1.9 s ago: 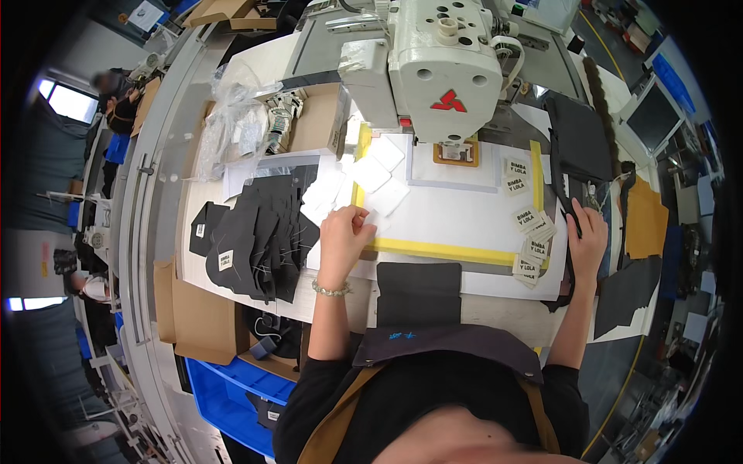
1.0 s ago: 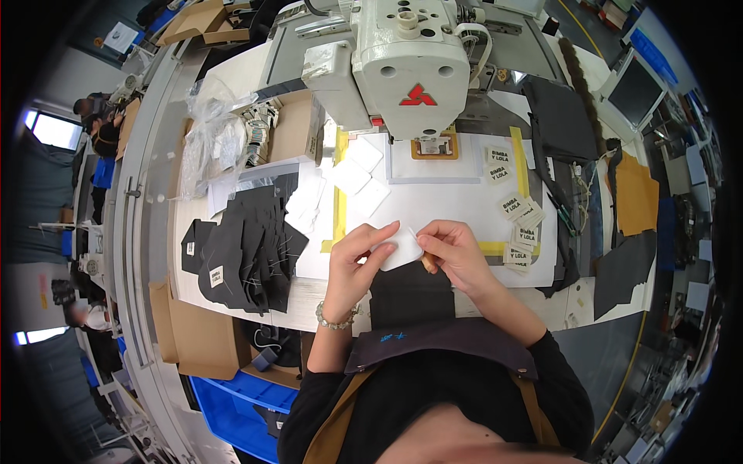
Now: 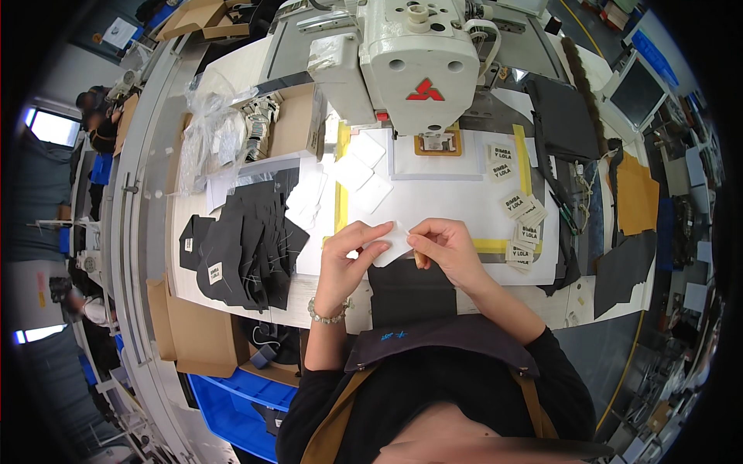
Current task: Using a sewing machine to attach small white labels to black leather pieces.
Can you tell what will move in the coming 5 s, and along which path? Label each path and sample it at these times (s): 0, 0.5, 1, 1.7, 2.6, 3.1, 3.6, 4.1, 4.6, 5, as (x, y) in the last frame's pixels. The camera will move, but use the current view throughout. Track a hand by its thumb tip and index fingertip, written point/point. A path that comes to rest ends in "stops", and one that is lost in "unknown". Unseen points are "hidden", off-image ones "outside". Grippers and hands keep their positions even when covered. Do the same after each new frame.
white adhesive backing patch: (392, 244) (394, 238) (420, 223) (453, 182) (441, 170) (450, 165) (438, 156) (435, 145) hidden hidden
white release paper square: (390, 245) (386, 245) (335, 198) hidden hidden hidden hidden hidden hidden hidden
left hand: (388, 247)/(391, 225) (384, 243)/(384, 229) (347, 204)/(344, 196) (442, 197)/(449, 185) (446, 208)/(434, 157) (452, 222)/(453, 168) (441, 204)/(431, 159) (452, 204)/(442, 166) (457, 182)/(446, 149) (453, 176)/(446, 150)
right hand: (410, 237)/(407, 246) (409, 234)/(402, 242) (429, 241)/(423, 216) (465, 181)/(465, 180) (448, 207)/(455, 169) (456, 199)/(460, 173) (450, 191)/(451, 162) stops

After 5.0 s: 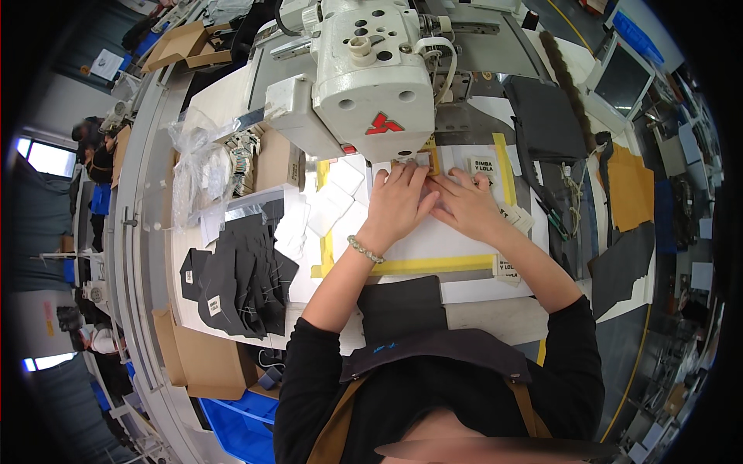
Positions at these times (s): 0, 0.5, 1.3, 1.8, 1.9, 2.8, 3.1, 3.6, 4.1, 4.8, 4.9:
black leather piece: (402, 306) (402, 306) (402, 306) (410, 306) (411, 306) (408, 301) (469, 223) (461, 229) (470, 221) (458, 178) (446, 175)
left hand: (434, 194)/(426, 169) (432, 192)/(424, 172) (413, 207)/(422, 175) (415, 291)/(416, 273) (415, 289)/(418, 275) (416, 268)/(415, 265) (453, 283)/(459, 241) (425, 265)/(434, 254) (423, 257)/(435, 246) (414, 213)/(427, 203) (407, 211)/(418, 200)
right hand: (434, 213)/(429, 184) (435, 214)/(432, 185) (450, 279)/(443, 257) (433, 289)/(433, 265) (431, 286)/(432, 266) (444, 303)/(425, 289) (487, 247)/(495, 201) (482, 253)/(492, 199) (497, 245)/(498, 193) (484, 191)/(484, 143) (471, 181)/(470, 135)

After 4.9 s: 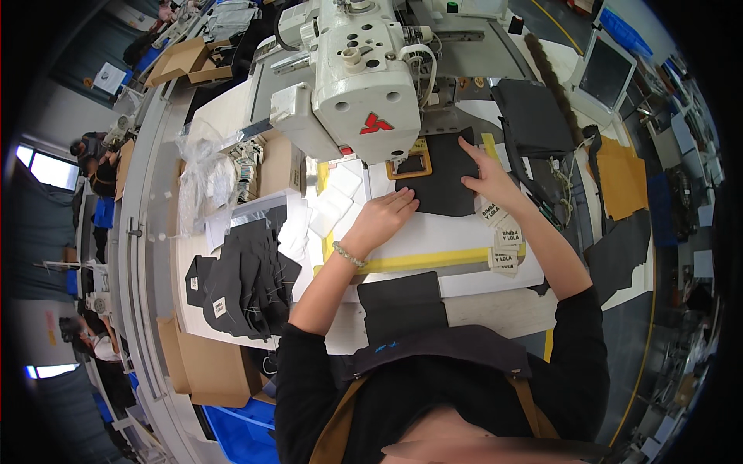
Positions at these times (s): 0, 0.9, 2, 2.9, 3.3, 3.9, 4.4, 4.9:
black leather piece: (439, 174) (413, 168) stops
left hand: (404, 211)/(414, 201) (385, 203)/(391, 190) (381, 208)/(373, 192) (379, 209)/(371, 201) (378, 209)/(374, 195) (379, 212)/(382, 198) stops
right hand: (464, 181)/(461, 137) (449, 187)/(442, 166) (469, 190)/(454, 181) (471, 193)/(456, 186) (467, 195)/(454, 189) (466, 191)/(448, 170) (460, 189)/(443, 166) (460, 204)/(449, 185)

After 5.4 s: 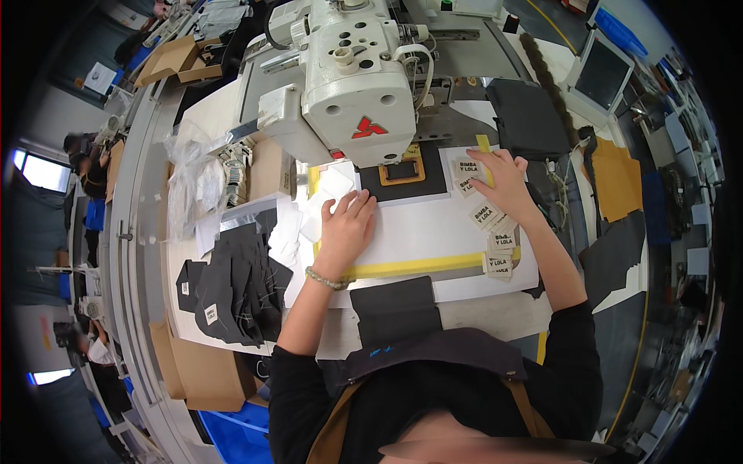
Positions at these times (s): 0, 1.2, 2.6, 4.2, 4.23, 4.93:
white Bimba y Lola label: (468, 167) (399, 171) (398, 172) hidden hidden (404, 159)
left hand: (368, 217)/(373, 200) (391, 189)/(398, 181) (387, 207)/(375, 180) (381, 200)/(370, 177) stops
right hand: (475, 183)/(472, 158) (412, 184)/(409, 178) (418, 192)/(401, 175) (419, 182)/(401, 169) (418, 180)/(401, 168) (427, 181)/(410, 168)

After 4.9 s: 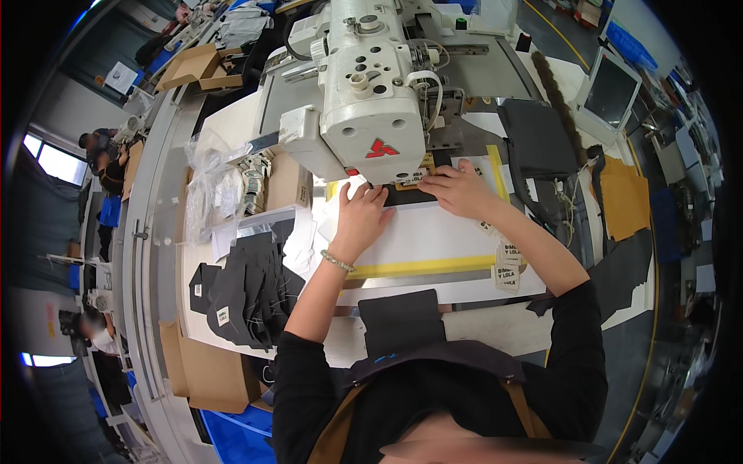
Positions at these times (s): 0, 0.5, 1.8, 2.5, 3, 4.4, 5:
black leather piece: (409, 186) (398, 195) (404, 202) (405, 190) (400, 188) (414, 190) (415, 190)
white Bimba y Lola label: (418, 176) (397, 187) hidden hidden hidden (415, 186) (415, 186)
left hand: (390, 212)/(383, 191) (387, 223)/(387, 201) (386, 208)/(402, 196) (378, 202)/(391, 190) (373, 203)/(382, 189) (389, 228)/(395, 221) (388, 213)/(391, 210)
right hand: (440, 198)/(423, 185) (427, 214)/(412, 204) (426, 214)/(418, 205) (428, 196)/(425, 192) (425, 197)/(430, 196) (450, 198)/(451, 198) (444, 210)/(448, 197)

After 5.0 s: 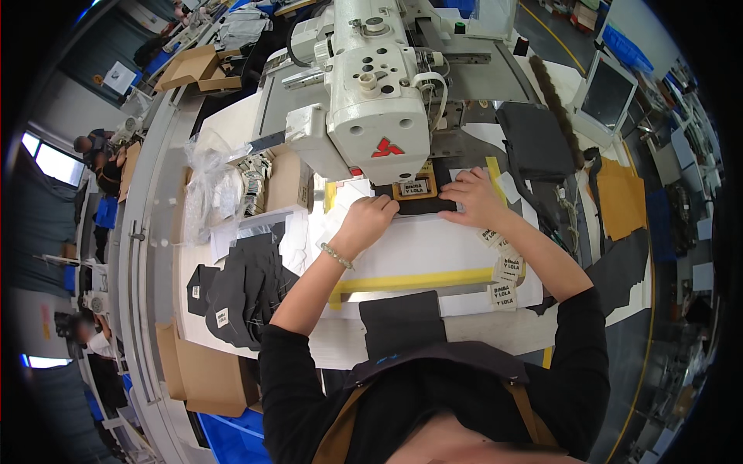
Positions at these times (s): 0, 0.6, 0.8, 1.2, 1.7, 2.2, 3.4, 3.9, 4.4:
black leather piece: (414, 191) (415, 195) (426, 209) (418, 268) (410, 269) (410, 274) (397, 265) (323, 263) (241, 314)
white Bimba y Lola label: (414, 188) (417, 188) (427, 212) (434, 272) (427, 270) (427, 274) hidden (318, 266) (234, 325)
dark thread snips: (558, 241) (558, 241) (558, 241) (558, 241) (561, 247) (536, 195) (458, 210) (557, 208) (555, 209)
left hand: (388, 215)/(391, 211) (394, 225)/(397, 223) (400, 245)/(402, 242) (437, 314)/(450, 306) (432, 311)/(451, 295) (438, 313)/(444, 307) (368, 255)/(363, 252) (260, 290)/(263, 280) (209, 326)/(199, 315)
right hand: (443, 212)/(447, 198) (457, 212)/(450, 203) (470, 231)/(462, 220) (500, 260)/(503, 244) (559, 246)/(564, 240) (539, 212)/(539, 189) (466, 217)/(457, 201) (555, 211)/(559, 189) (556, 214)/(560, 194)

